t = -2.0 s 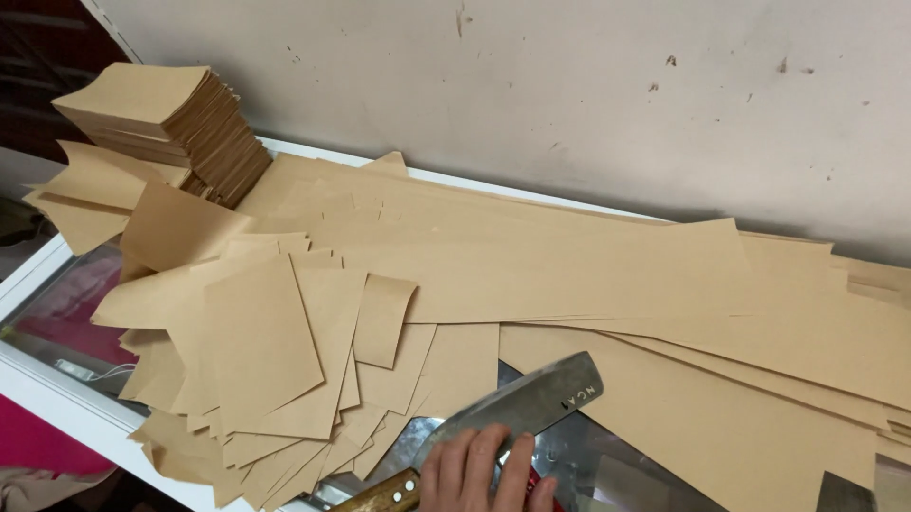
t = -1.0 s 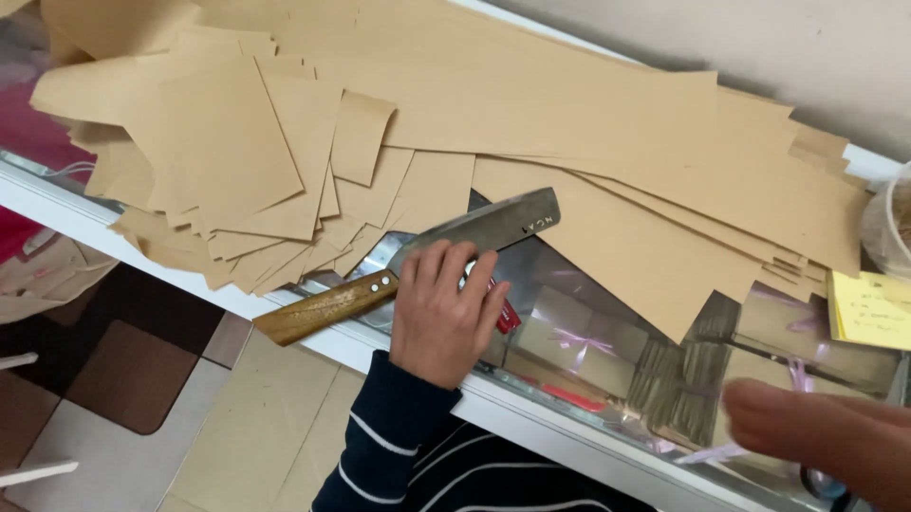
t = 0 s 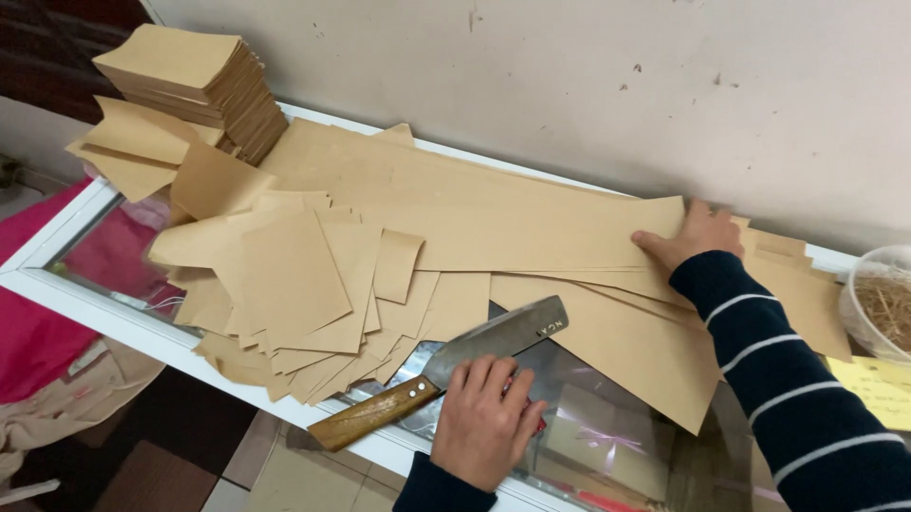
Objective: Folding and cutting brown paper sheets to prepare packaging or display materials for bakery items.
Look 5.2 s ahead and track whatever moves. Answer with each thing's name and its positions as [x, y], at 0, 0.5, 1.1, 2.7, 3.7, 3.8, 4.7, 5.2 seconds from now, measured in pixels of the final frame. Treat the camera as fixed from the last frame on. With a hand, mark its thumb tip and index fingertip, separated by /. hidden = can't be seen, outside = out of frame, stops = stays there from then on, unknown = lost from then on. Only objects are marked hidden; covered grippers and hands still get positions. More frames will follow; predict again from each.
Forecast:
long brown paper strip: [491, 236] [493, 238] [499, 228] [640, 276] [525, 361] stops
left hand: [543, 403]/[527, 378] [541, 402]/[528, 382] [544, 401]/[530, 380] [400, 179]/[412, 176] [567, 410]/[582, 359] [593, 424]/[579, 361] [595, 422]/[586, 373] [595, 423]/[585, 373]
right hand: [635, 231]/[694, 202] [685, 200]/[690, 209] [700, 152]/[693, 162] [871, 328]/[859, 391] [670, 382]/[660, 399] [677, 367]/[661, 397] [666, 383]/[667, 405] [665, 385]/[678, 409]

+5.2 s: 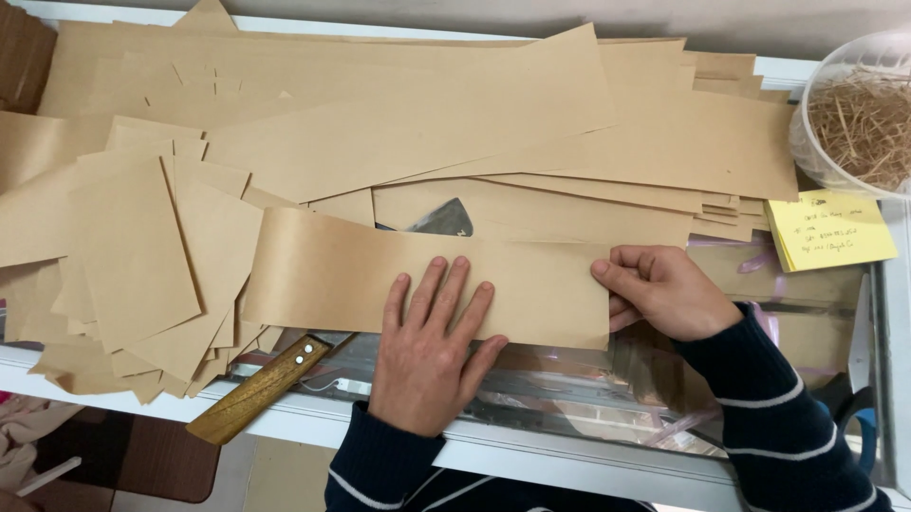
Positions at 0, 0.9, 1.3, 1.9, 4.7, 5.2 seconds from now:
long brown paper strip: [430, 282] [430, 280] [429, 279] [428, 280] hidden [585, 336]
left hand: [506, 341]/[489, 286] [506, 337]/[489, 286] [505, 337]/[489, 284] [529, 355]/[540, 316] [420, 421]/[407, 381] [498, 388]/[484, 324]

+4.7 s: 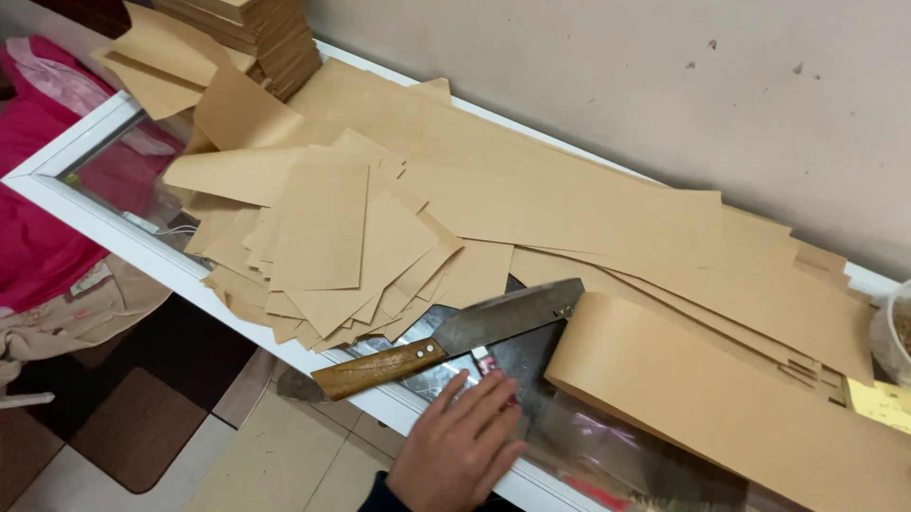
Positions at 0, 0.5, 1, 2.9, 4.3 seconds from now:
long brown paper strip: hidden [671, 438] [689, 440] [750, 442] [770, 450]
red lighter: [492, 374] [492, 374] [492, 374] [492, 374] [542, 377]
left hand: [528, 448]/[520, 410] [619, 440]/[618, 382] [587, 423]/[592, 361] [589, 418]/[600, 369] [542, 397]/[543, 373]

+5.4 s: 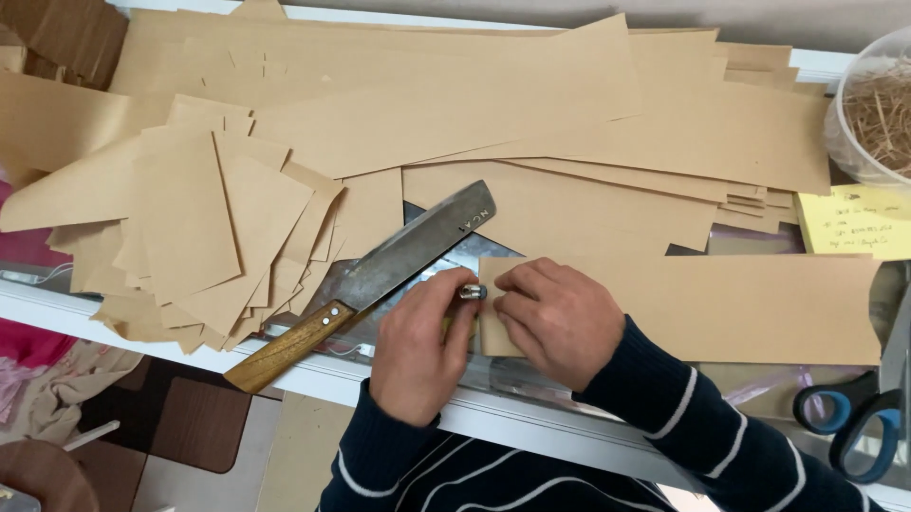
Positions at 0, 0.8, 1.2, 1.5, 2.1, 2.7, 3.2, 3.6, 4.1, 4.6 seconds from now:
red lighter: [468, 294] [471, 245] [473, 278] [474, 294] [470, 317] [473, 338] [442, 326] [477, 278] [481, 258] [480, 349]
left hand: [471, 300]/[474, 283] [475, 257]/[476, 237] [480, 290]/[478, 269] [480, 306]/[482, 284] [472, 331]/[475, 314] [475, 351]/[476, 338] [453, 340]/[456, 317] [484, 291]/[484, 269] [486, 269]/[484, 247] [480, 355]/[481, 342]

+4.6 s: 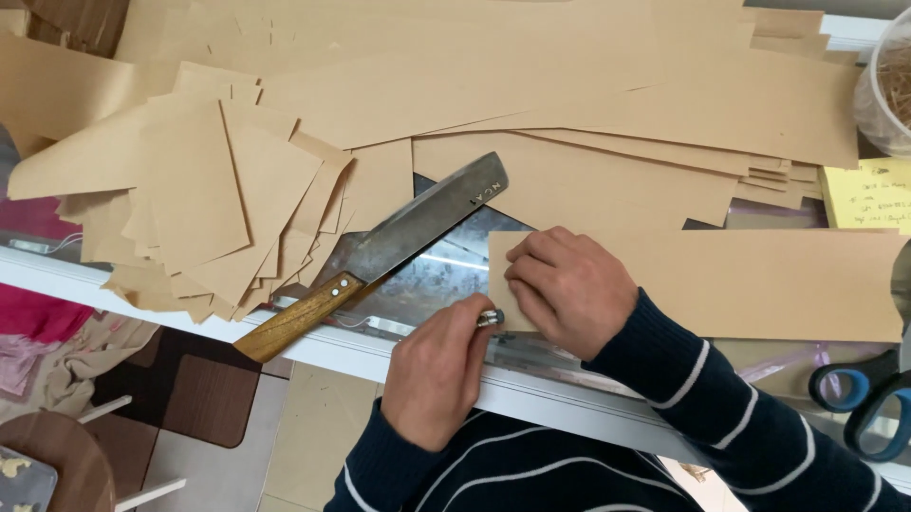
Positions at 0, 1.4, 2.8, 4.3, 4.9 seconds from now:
long brown paper strip: [695, 283] [691, 281] [620, 273] [661, 263] [661, 266]
red lighter: [488, 320] hidden [441, 307] stops
left hand: [488, 327]/[489, 313] [513, 284]/[498, 249] [361, 284]/[336, 257] [368, 315]/[334, 284] [369, 313]/[334, 286]
right hand: [511, 281]/[510, 281] [524, 252]/[551, 199] [598, 212]/[585, 227] [651, 185]/[628, 191] [648, 186]/[625, 189]

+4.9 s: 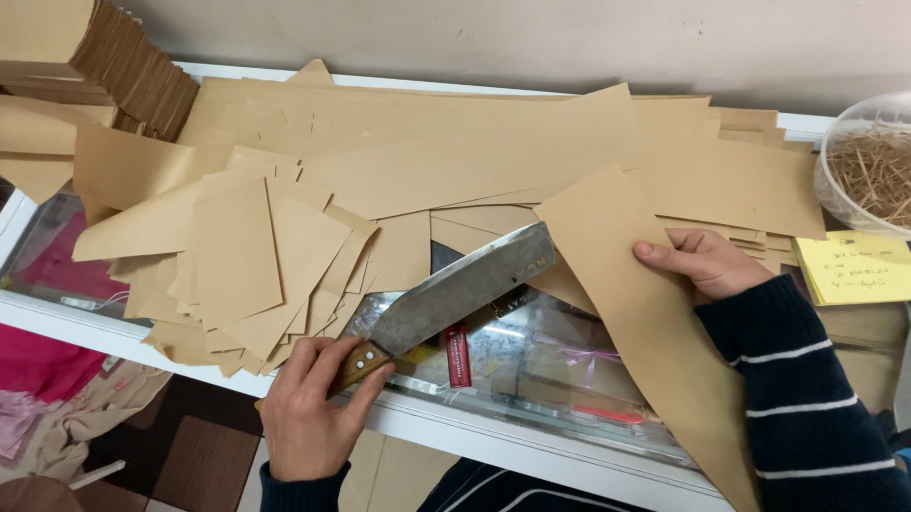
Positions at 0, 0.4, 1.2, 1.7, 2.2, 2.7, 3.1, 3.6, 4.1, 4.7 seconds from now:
long brown paper strip: [658, 324] [658, 324] [655, 327] [626, 344] [625, 347] [616, 354] [630, 342] [604, 357] [606, 352] [615, 349]
wooden-handled cleaver knife: [403, 326] [401, 326] [407, 322] [485, 296] [469, 302] [467, 314] [429, 319] [467, 310] [444, 319] [427, 319]
left hand: [389, 365]/[359, 339] [387, 368]/[357, 340] [391, 364]/[359, 337] [469, 336]/[436, 315] [451, 343]/[418, 319] [448, 355]/[414, 328] [413, 366]/[377, 334] [450, 347]/[418, 321] [428, 365]/[392, 335] [409, 364]/[375, 332]
right hand: [640, 252]/[619, 254] [639, 253]/[620, 254] [636, 253]/[615, 256] [598, 277]/[588, 287] [596, 281]/[589, 292] [587, 289]/[592, 305] [601, 280]/[603, 296] [576, 295]/[576, 313] [579, 288]/[573, 302] [586, 285]/[583, 300]

